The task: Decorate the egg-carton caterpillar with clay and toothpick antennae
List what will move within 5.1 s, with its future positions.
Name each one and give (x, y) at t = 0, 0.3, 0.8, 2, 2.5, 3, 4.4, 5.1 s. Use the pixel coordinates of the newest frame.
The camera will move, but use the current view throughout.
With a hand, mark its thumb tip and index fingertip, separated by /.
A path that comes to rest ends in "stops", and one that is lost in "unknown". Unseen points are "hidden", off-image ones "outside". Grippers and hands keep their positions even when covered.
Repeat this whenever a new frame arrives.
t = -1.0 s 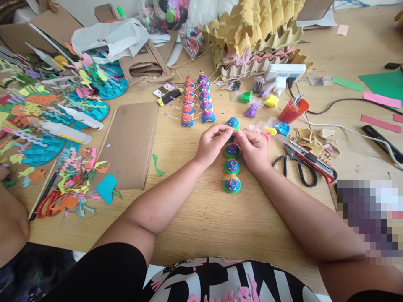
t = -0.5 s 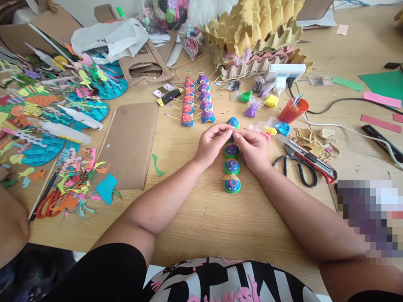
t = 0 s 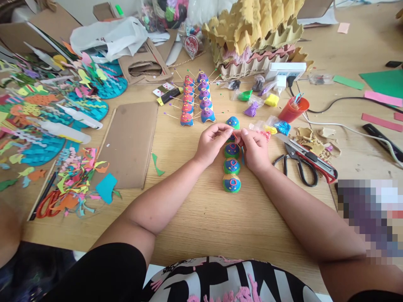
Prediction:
right hand: (241, 128)/(234, 144) (243, 128)/(230, 142) (236, 130)/(231, 136) (237, 129)/(237, 133) (243, 125)/(239, 138) (242, 126)/(238, 139) (236, 129)/(239, 132) (235, 131)/(238, 130)

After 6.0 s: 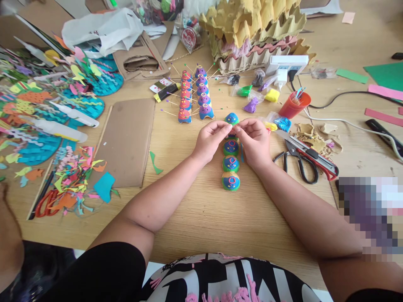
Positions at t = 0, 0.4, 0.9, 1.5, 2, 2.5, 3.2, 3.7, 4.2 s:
small piece of red clay: (233, 128) (226, 122) (228, 123) (229, 125) (232, 127) stops
left hand: (234, 125)/(231, 127) (226, 118)/(229, 121) (230, 122)/(231, 121) (229, 122)/(231, 132) (230, 127)/(230, 128) (230, 130)/(229, 133) stops
right hand: (234, 127)/(240, 127) (238, 123)/(244, 123) (236, 125)/(241, 125) (237, 123)/(240, 122) (232, 126)/(232, 125) (231, 127)/(232, 126) (232, 131)/(232, 130) stops

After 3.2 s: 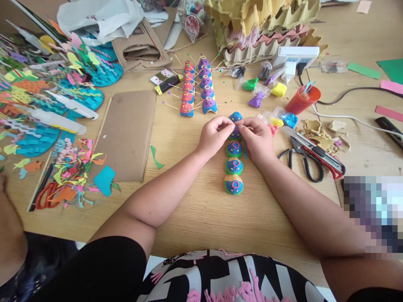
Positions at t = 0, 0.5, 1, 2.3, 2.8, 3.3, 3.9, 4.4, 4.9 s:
left hand: (233, 125)/(233, 129) (234, 126)/(233, 129) (233, 126)/(233, 128) (233, 124)/(234, 126) (232, 123)/(234, 125) (235, 118)/(238, 125) (232, 113)/(236, 123) (226, 110)/(228, 115) (228, 112)/(230, 116)
right hand: (237, 126)/(236, 124) (237, 127)/(237, 126) (237, 128)/(237, 125) (242, 124)/(240, 129) (238, 126)/(238, 128) (243, 122)/(241, 122) (259, 111)/(247, 116) (261, 125)/(256, 111) (255, 132)/(245, 122)

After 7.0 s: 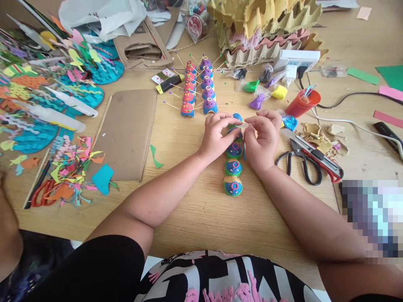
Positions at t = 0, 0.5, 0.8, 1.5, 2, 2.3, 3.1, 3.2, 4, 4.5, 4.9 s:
small plastic bag of red clay: (251, 132) (252, 131) (250, 131) (246, 128) (249, 127) (248, 126) (251, 128) (251, 128) (251, 129) (250, 129) (242, 128)
left hand: (240, 129)/(240, 123) (240, 128)/(240, 123) (242, 130)/(241, 125) (236, 127)/(239, 125) (236, 126)/(237, 126) (234, 121)/(236, 123) (243, 128)/(242, 120) (243, 127)/(242, 120) (242, 127)/(242, 121) (243, 128)/(241, 125) (239, 123)/(238, 124)
right hand: (251, 127)/(245, 122) (251, 128)/(245, 122) (249, 129)/(243, 123) (242, 134)/(240, 121) (247, 133)/(247, 118) (246, 132)/(245, 119) (246, 127)/(246, 122) stops

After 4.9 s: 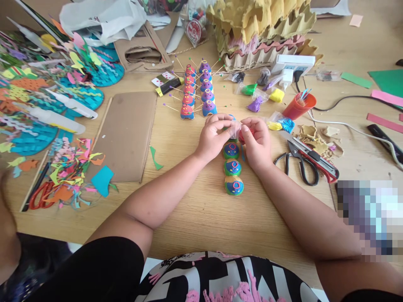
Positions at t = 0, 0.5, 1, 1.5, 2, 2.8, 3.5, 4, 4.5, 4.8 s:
small plastic bag of red clay: (241, 130) (252, 124) (250, 126) (245, 123) (245, 125) (245, 128) stops
left hand: (238, 125)/(236, 126) (220, 113)/(221, 115) (227, 116)/(230, 115) (237, 123)/(233, 128) (240, 124)/(228, 133) (237, 124)/(233, 126) (240, 126)/(235, 127) (240, 125)/(236, 127) (237, 122)/(236, 125) (237, 122)/(235, 125)
right hand: (242, 126)/(242, 124) (258, 120)/(256, 115) (256, 121)/(254, 117) (248, 126)/(250, 112) (248, 127)/(246, 114) (243, 125)/(241, 128) (251, 122)/(248, 130) (248, 122)/(247, 130) (244, 124)/(244, 130) (236, 128)/(238, 129)

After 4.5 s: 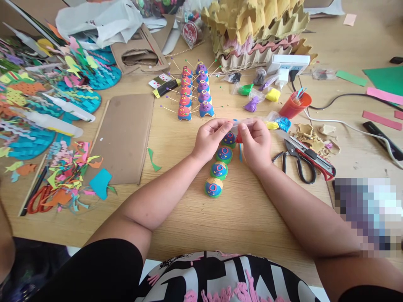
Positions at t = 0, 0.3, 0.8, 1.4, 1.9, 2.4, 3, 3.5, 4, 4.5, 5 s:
small plastic bag of red clay: (239, 132) (241, 131) (241, 132) (240, 133) (238, 136) (240, 134) (236, 98) stops
left hand: (233, 123)/(232, 125) (233, 122)/(232, 125) (230, 121)/(232, 127) (229, 119)/(232, 126) (234, 124)/(231, 128) (228, 116)/(228, 126) (228, 118)/(226, 119) (217, 110)/(225, 122) (223, 113)/(227, 124) (224, 114)/(227, 127) (230, 119)/(230, 128)
right hand: (240, 124)/(240, 130) (232, 128)/(234, 129) (229, 130)/(237, 125) (236, 126)/(234, 133) (242, 123)/(242, 134) (252, 116)/(243, 129) (255, 120)/(251, 110) (248, 120)/(243, 118) (250, 120)/(241, 117) (250, 120)/(239, 119) (249, 121)/(237, 120)

